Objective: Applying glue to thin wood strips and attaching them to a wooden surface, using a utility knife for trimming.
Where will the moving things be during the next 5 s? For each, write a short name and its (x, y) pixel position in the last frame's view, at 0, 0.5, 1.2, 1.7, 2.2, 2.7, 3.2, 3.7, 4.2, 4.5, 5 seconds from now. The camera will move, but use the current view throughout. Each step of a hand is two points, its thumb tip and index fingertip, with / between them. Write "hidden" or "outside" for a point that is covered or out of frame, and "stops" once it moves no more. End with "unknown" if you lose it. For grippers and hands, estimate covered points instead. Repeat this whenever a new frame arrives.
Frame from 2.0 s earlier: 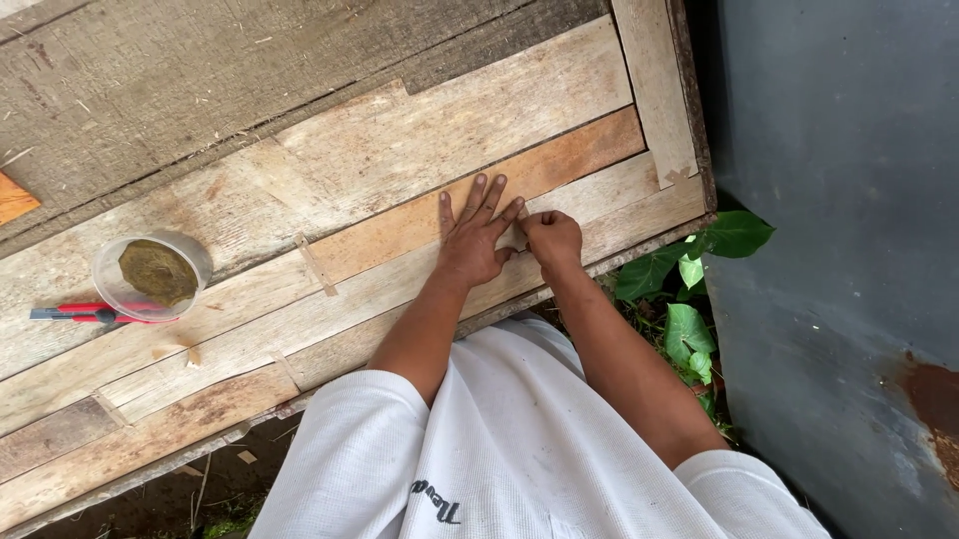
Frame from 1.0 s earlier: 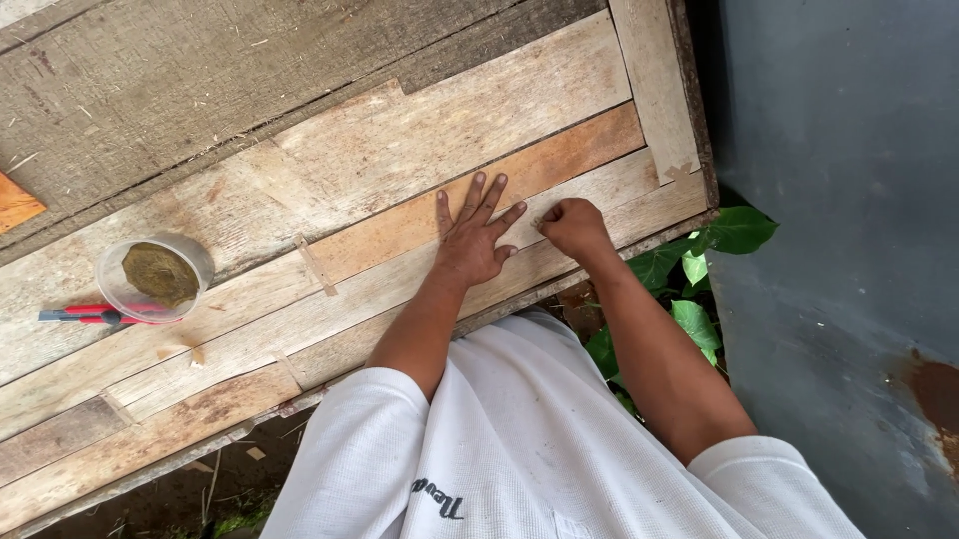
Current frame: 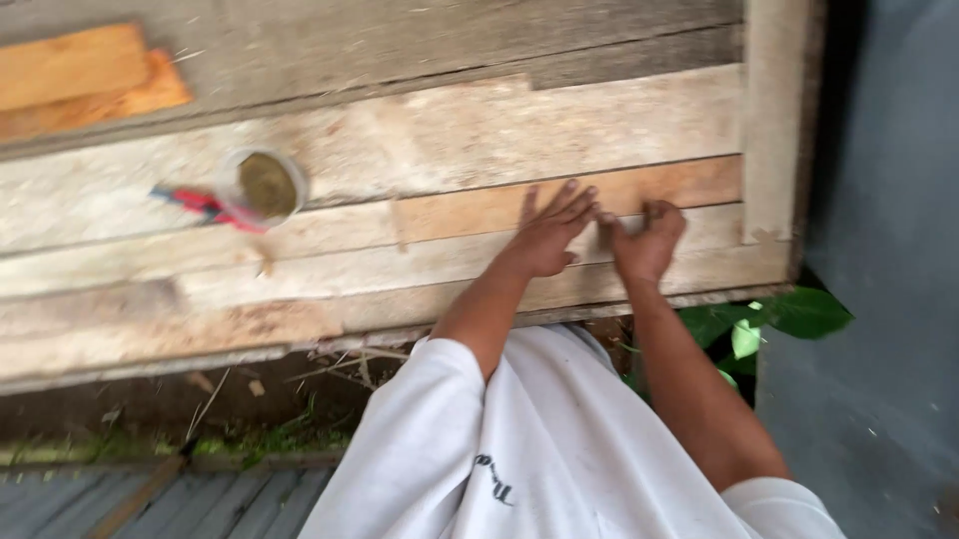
wide pale wood veneer strip: (345, 156) (345, 156) (367, 153) (361, 157) (358, 149) stops
curled strip of brown paper tape: (264, 258) (264, 258) (264, 258) (264, 258) (264, 258) (264, 258) (264, 258) (287, 224) (248, 206) (262, 219) (251, 250)
left hand: (577, 260)/(598, 204) (517, 189)/(504, 116) (506, 183)/(496, 97) (511, 180)/(497, 108) (508, 185)/(497, 128) (454, 241)/(453, 233) (298, 278)/(296, 283) (231, 238)/(230, 235) (212, 209)/(198, 205) (207, 207)/(157, 196) (211, 213)/(174, 199)
right hand: (609, 220)/(652, 203) (612, 116)/(626, 67) (579, 129)/(603, 72) (575, 130)/(596, 72) (574, 127)/(599, 64) (463, 243)/(458, 236) (330, 271)/(336, 250) (269, 225)/(278, 221) (245, 201)/(255, 198) (263, 202)/(273, 198) (305, 188)/(303, 179)

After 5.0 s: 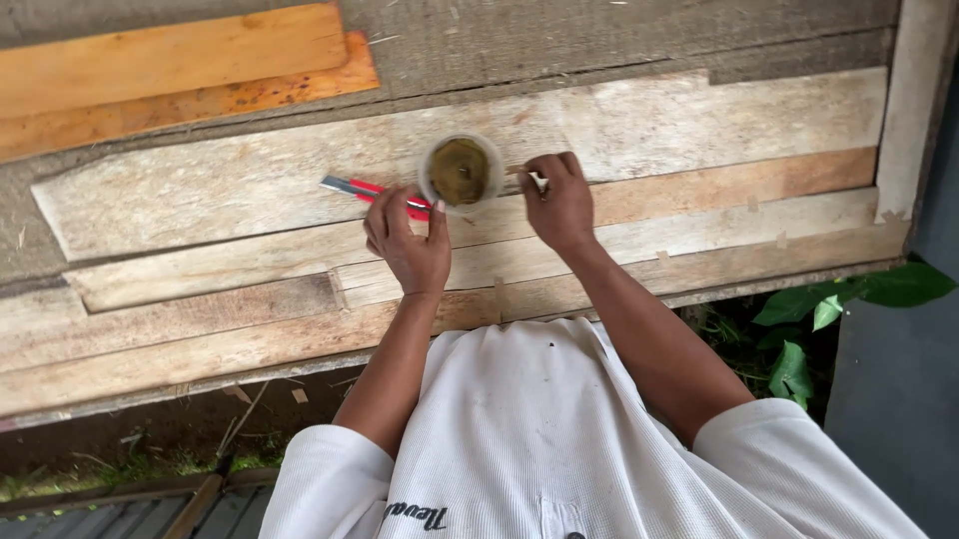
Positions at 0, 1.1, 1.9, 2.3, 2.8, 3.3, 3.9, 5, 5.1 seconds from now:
left hand: (442, 205)/(418, 190) (583, 227)/(564, 180) (697, 162)/(704, 117) (701, 165)/(707, 110) (702, 164)/(708, 108) (699, 162)/(710, 112) (696, 153)/(710, 116) stops
right hand: (522, 178)/(527, 170) (615, 210)/(611, 174) (704, 193)/(696, 183) (701, 195)/(691, 183) (718, 216)/(740, 188) (686, 206)/(701, 170) (694, 208)/(703, 184) (691, 204)/(707, 167) (694, 209)/(712, 170)

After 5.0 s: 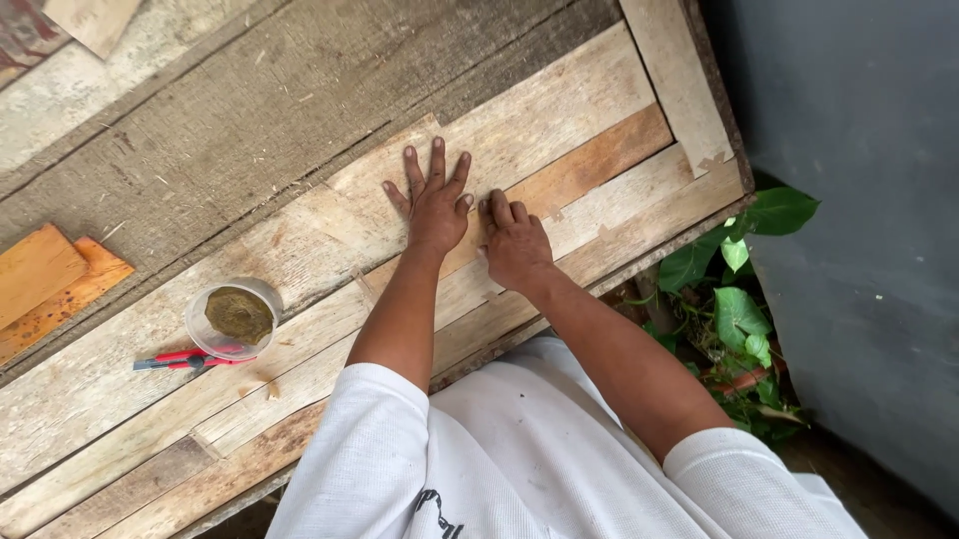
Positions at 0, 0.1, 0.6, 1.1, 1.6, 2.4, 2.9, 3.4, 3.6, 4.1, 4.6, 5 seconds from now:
wide pale wood veneer strip: (307, 240) (307, 240) (307, 240) (307, 240) (307, 240) (307, 240) (307, 240) (307, 240) (307, 240) (307, 240) (225, 302) (199, 308)
left hand: (469, 197)/(468, 154) (467, 195)/(466, 153) (435, 254)/(433, 224) (364, 422)/(354, 401) (296, 525)/(287, 501) outside outside outside outside outside outside outside
right hand: (481, 248)/(485, 205) (483, 254)/(488, 207) (497, 258)/(494, 220) (492, 269)/(501, 226) (329, 434)/(318, 402) (272, 379)/(273, 363) (219, 386)/(217, 376) (212, 409)/(209, 395) (190, 427)/(186, 412) (160, 461)/(144, 448) (12, 506)/outside (2, 452)/outside

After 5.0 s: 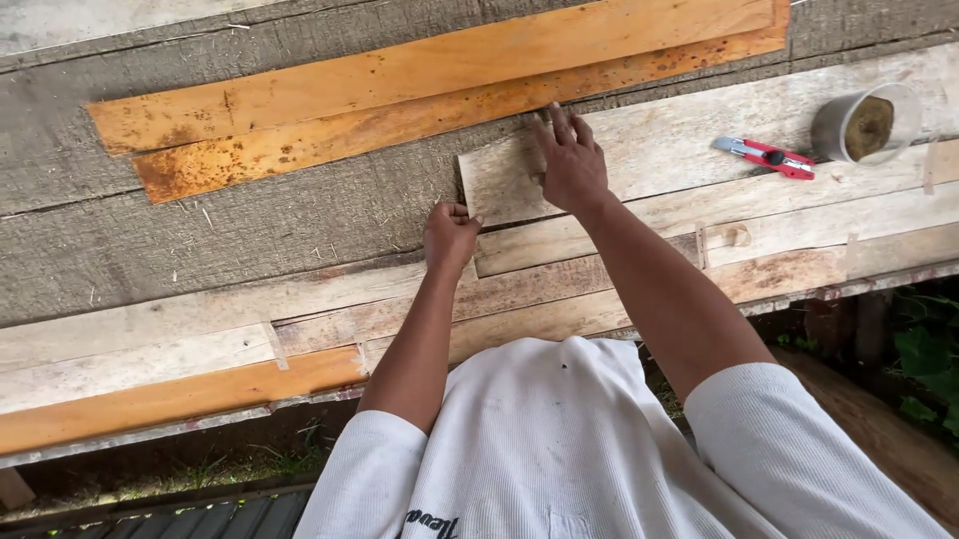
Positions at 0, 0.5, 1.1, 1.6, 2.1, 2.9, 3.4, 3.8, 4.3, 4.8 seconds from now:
red utility knife: (767, 157) (767, 157) (767, 157) (767, 157) (767, 157) (739, 161) (688, 147) (575, 187) (547, 158) (552, 179)
wide pale wood veneer strip: (719, 126) (712, 136) (708, 138) (713, 129) (707, 135) (758, 128) stops
left hand: (481, 219)/(466, 214) (482, 219)/(465, 210) (476, 218)/(464, 208) (475, 214)/(464, 211) (473, 200)/(461, 197) (541, 188)/(522, 134) (545, 187)/(527, 133) (527, 178)/(523, 137) (503, 165)/(510, 133) (526, 165)/(530, 130)
right hand: (539, 181)/(535, 122) (540, 193)/(534, 172) (540, 249)/(541, 213) (528, 170)/(536, 128) (539, 222)/(545, 204) (732, 176)/(749, 153) (683, 149)/(689, 149) (568, 193)/(575, 192) (542, 168)/(550, 167) (541, 164)/(549, 162)

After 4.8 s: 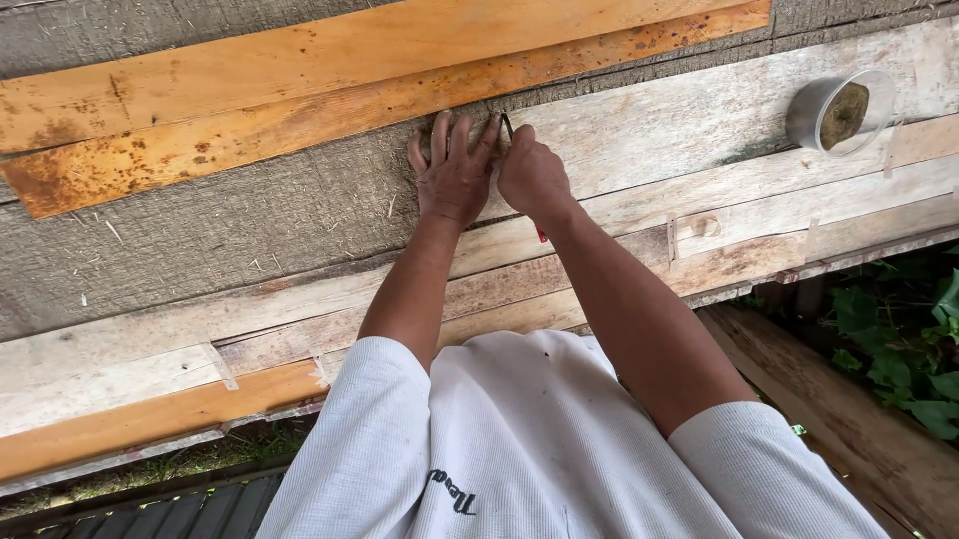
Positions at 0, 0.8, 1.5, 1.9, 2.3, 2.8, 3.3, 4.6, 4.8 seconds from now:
red utility knife: (521, 172) (528, 205) (537, 255) (540, 264) (545, 269) (558, 274) (533, 183) (533, 212) (537, 226)
right hand: (509, 156)/(517, 153) (516, 186)/(524, 185) (537, 238)/(534, 238) (541, 247)/(536, 246) (531, 246)/(537, 248) (539, 246)/(542, 250) (518, 156)/(526, 158) (517, 187)/(529, 189) (520, 201)/(529, 203)

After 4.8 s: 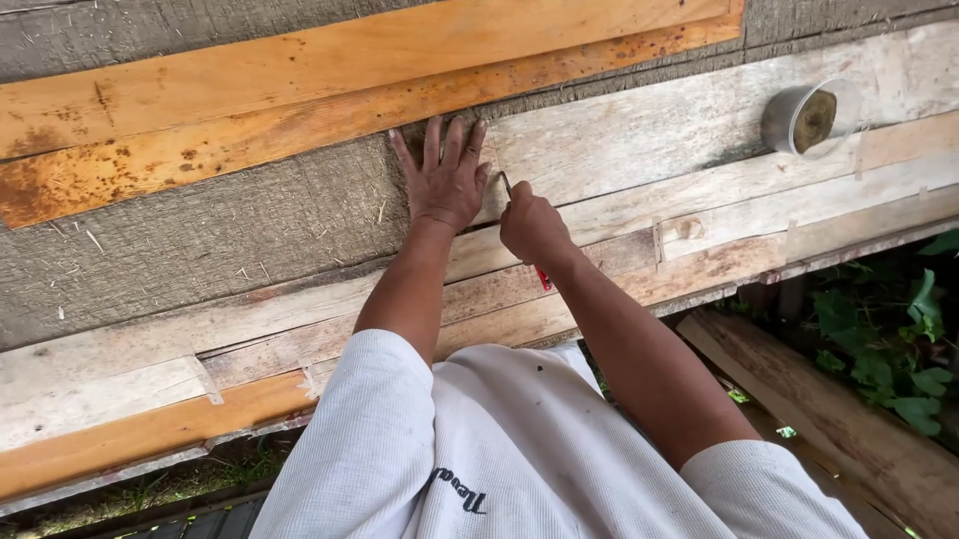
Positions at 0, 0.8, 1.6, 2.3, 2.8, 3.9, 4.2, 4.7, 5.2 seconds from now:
red utility knife: (524, 231) (533, 265) (535, 272) (524, 211) (514, 183) (516, 195) (521, 214) (529, 251) (534, 264)
right hand: (507, 207)/(516, 209) (528, 245)/(524, 253) (521, 253)/(523, 257) (508, 184)/(518, 189) (495, 156)/(508, 160) (498, 174)/(505, 175) (500, 191)/(510, 193) (512, 233)/(518, 237) (530, 247)/(521, 249)

